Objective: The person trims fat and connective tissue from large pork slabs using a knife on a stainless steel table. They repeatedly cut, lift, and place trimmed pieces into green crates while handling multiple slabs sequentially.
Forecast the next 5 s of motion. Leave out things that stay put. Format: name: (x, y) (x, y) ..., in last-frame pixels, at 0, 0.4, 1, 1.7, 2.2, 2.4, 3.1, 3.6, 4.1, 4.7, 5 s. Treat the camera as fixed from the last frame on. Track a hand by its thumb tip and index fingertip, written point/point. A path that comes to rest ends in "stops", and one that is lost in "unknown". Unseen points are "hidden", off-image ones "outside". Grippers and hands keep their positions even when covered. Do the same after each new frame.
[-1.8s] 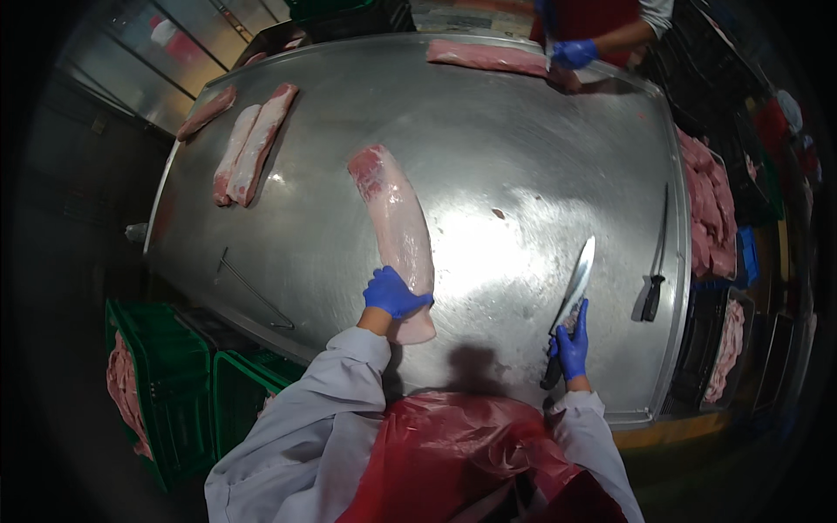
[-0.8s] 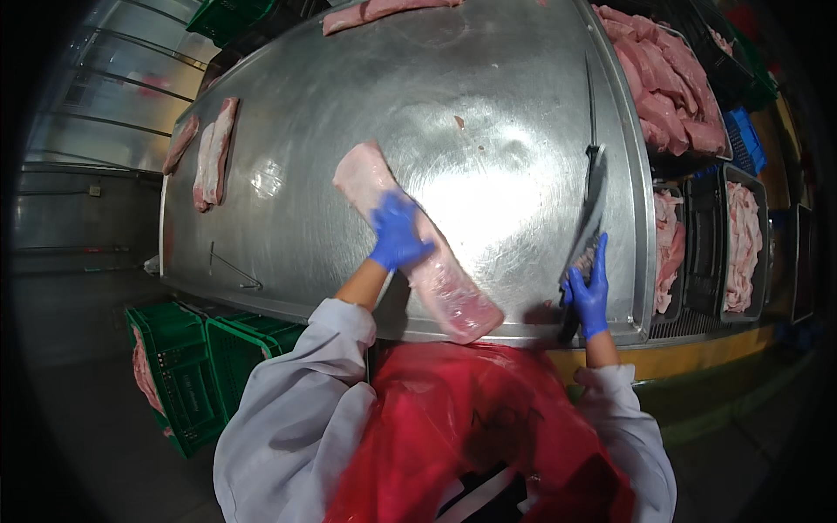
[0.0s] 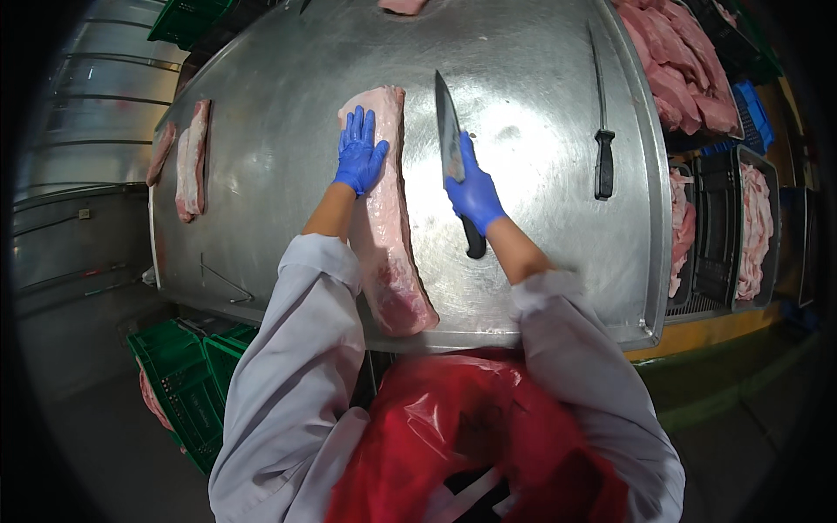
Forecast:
large pork loin slab: (382, 209) (395, 216) (416, 204) (403, 190) (384, 185) (370, 176) (392, 192) (439, 213) (428, 211) (422, 222) (427, 213)
black-handled butcher knife: (455, 163) (418, 145) (418, 149) (419, 183) (420, 250) (431, 324) (586, 357) (593, 257) (501, 138) (453, 202) (404, 230)
long meaty pork strip: hidden hidden hidden hidden hidden hidden hidden hidden (437, 115) (403, 122) (334, 143)
left hand: (386, 144)/(369, 112) (387, 153)/(373, 114) (395, 142)/(378, 104) (398, 207)/(372, 158) (382, 181)/(360, 136) (365, 167)/(338, 130) (352, 185)/(363, 166) (450, 181)/(430, 154) (438, 121)/(429, 123) (415, 100)/(410, 103) (316, 92)/(317, 75)
right hand: (453, 181)/(468, 136) (414, 154)/(423, 112) (415, 167)/(423, 127) (412, 195)/(417, 151) (420, 265)/(419, 217) (437, 332)/(429, 292) (572, 378)/(608, 338) (586, 288)/(612, 239) (495, 154)/(515, 109) (460, 205)/(435, 165) (409, 248)/(391, 200)

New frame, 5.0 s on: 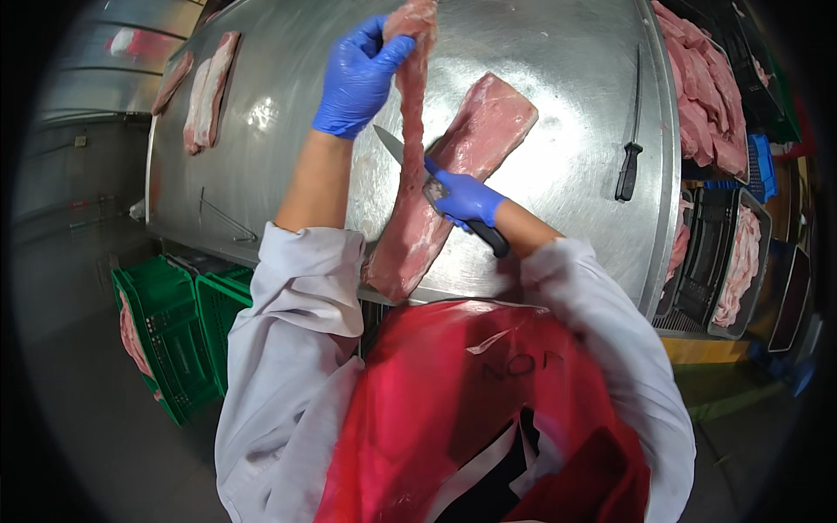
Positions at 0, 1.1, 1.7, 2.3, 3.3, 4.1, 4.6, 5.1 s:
large pork loin slab: (447, 177) (447, 177) (490, 192) (489, 193) (491, 191) (468, 211) (452, 219) (452, 219)
black-handled butcher knife: (438, 191) (444, 108) (553, 156) (453, 216) (440, 206) (439, 241) (426, 247) (510, 210)
long meaty pork strip: (413, 92) (245, 397) hidden hidden hidden hidden hidden hidden
thin pink and white pork trimming: hidden hidden hidden hidden (424, 212) (389, 203) (247, 263) hidden
left hand: (411, 39)/(411, 25) (211, 409)/(210, 415) (441, 215)/(435, 212) (430, 212)/(430, 214) (428, 222)/(424, 224) (421, 204)/(430, 210) (226, 311)/(233, 303) (354, 185)/(351, 169)
right hand: (442, 208)/(429, 160) (454, 118)/(429, 80) (547, 171)/(562, 128) (478, 234)/(449, 200) (469, 230)/(441, 196) (447, 251)/(441, 212) (442, 269)/(435, 226) (508, 231)/(529, 189)

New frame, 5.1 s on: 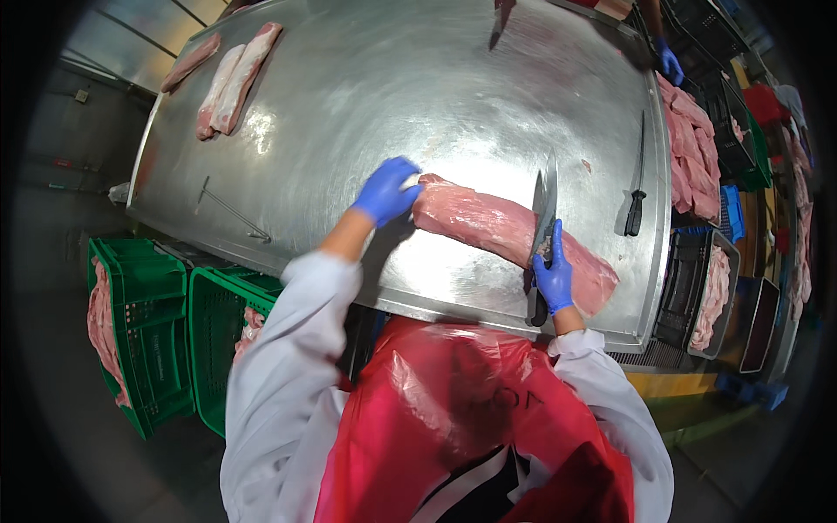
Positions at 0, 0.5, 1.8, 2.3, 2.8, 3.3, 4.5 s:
large pork loin slab: (513, 233) (514, 228) (510, 196) (513, 210) (523, 219) (526, 219) (515, 217)
black-handled butcher knife: (543, 239) (543, 222) (534, 262) (586, 258) (568, 191) (575, 173) (570, 190)
left hand: (410, 196)/(406, 180) (416, 209)/(413, 205) (275, 290)/(263, 276) (460, 244)/(453, 218) (550, 173)/(551, 152) (555, 175)/(553, 152) (535, 166)/(539, 146)
right hand: (538, 257)/(562, 222) (541, 239)/(560, 204) (537, 286)/(545, 240) (576, 270)/(601, 244) (565, 194)/(586, 172) (563, 169)/(593, 150) (565, 201)/(587, 182)

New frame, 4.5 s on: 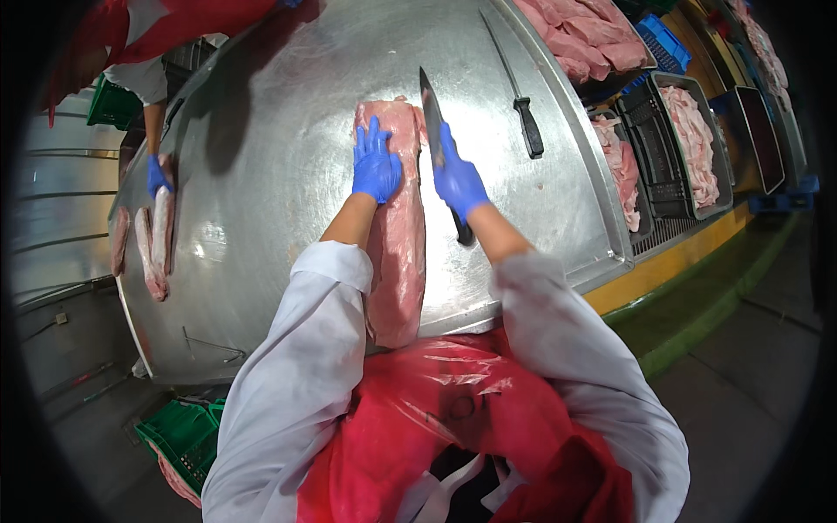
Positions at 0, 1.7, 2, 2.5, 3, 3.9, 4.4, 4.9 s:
large pork loin slab: (398, 222) (349, 242) (349, 242) (353, 251) (357, 219) (389, 239) (383, 239) (392, 241)
black-handled butcher knife: (441, 154) (553, 226) (524, 230) (512, 219) (554, 228) (564, 246) (513, 258) (502, 264)
small pork scrap: (421, 124) hidden (266, 349) hidden hidden hidden hidden hidden
left hand: (395, 154)/(389, 131) (436, 208)/(432, 201) (269, 356)/(270, 344) (385, 261)/(335, 248) (342, 227)/(344, 210) (476, 200)/(469, 202) (467, 192)/(462, 195) (449, 181)/(442, 183)
right hand: (442, 170)/(455, 132) (557, 250)/(571, 208) (532, 254)/(537, 210) (517, 238)/(519, 194) (557, 271)/(571, 228) (559, 267)/(578, 225) (517, 270)/(512, 223) (500, 269)/(489, 222)

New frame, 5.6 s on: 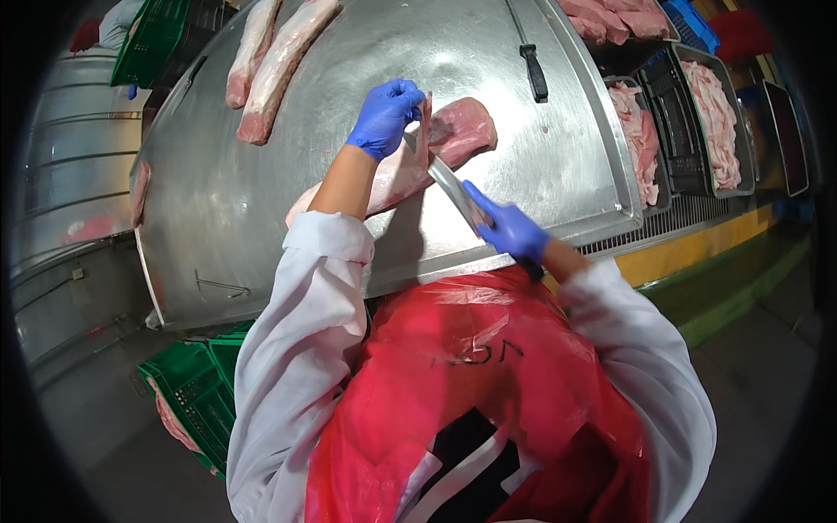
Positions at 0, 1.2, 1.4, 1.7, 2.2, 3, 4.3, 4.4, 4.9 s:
large pork loin slab: (392, 170) (387, 168) (387, 168) (387, 168) (387, 168) (387, 168) (387, 168) (387, 168) (371, 174)
black-handled butcher knife: (473, 212) (416, 224) (383, 199) (357, 194) (373, 263) (318, 231) (413, 147) (387, 148) (361, 166)
long fatty pork strip: (424, 128) (324, 126) (308, 122) (271, 140) (203, 245) (174, 269) hidden hidden hidden
left hand: (421, 93)/(421, 97) (275, 89)/(278, 81) (249, 93)/(252, 82) (193, 108)/(199, 107) (97, 200)/(99, 206) (79, 270)/(83, 270) (302, 243)/(308, 250) (340, 237)/(347, 240) (354, 209)/(350, 215)
right hand: (478, 223)/(467, 176) (417, 227)/(405, 189) (395, 214)/(378, 177) (358, 198)/(339, 161) (376, 261)/(351, 228) (326, 250)/(313, 220) (426, 168)/(407, 120) (402, 165)/(376, 122) (385, 174)/(346, 150)

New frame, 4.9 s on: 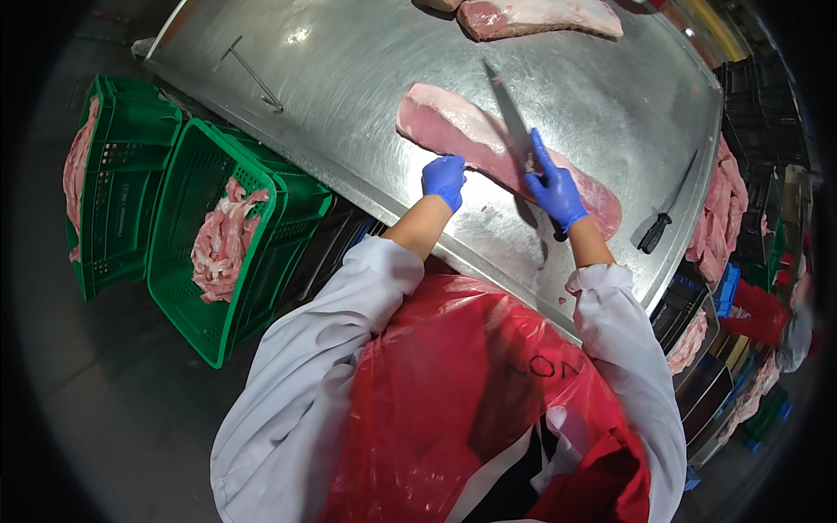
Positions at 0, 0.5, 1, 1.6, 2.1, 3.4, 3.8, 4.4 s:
large pork loin slab: (505, 154) (512, 155) (514, 153) (514, 155) (513, 158) (533, 170) (521, 179) (542, 181)
black-handled butcher knife: (526, 150) (513, 193) (554, 222) (502, 167) (456, 156) (615, 231) (557, 270) (561, 249)
left hand: (463, 158)/(457, 160) (455, 166)/(456, 167) (441, 174)/(439, 174) (452, 179)/(452, 171) (456, 159)/(456, 159) (446, 130)/(453, 87) (467, 197)/(467, 160) (491, 205)/(488, 173)
right hand: (531, 176)/(535, 131) (536, 205)/(510, 179) (572, 234)/(548, 206) (524, 193)/(508, 154) (460, 175)/(458, 135) (605, 235)/(640, 228) (552, 275)/(585, 251) (559, 256)/(585, 228)

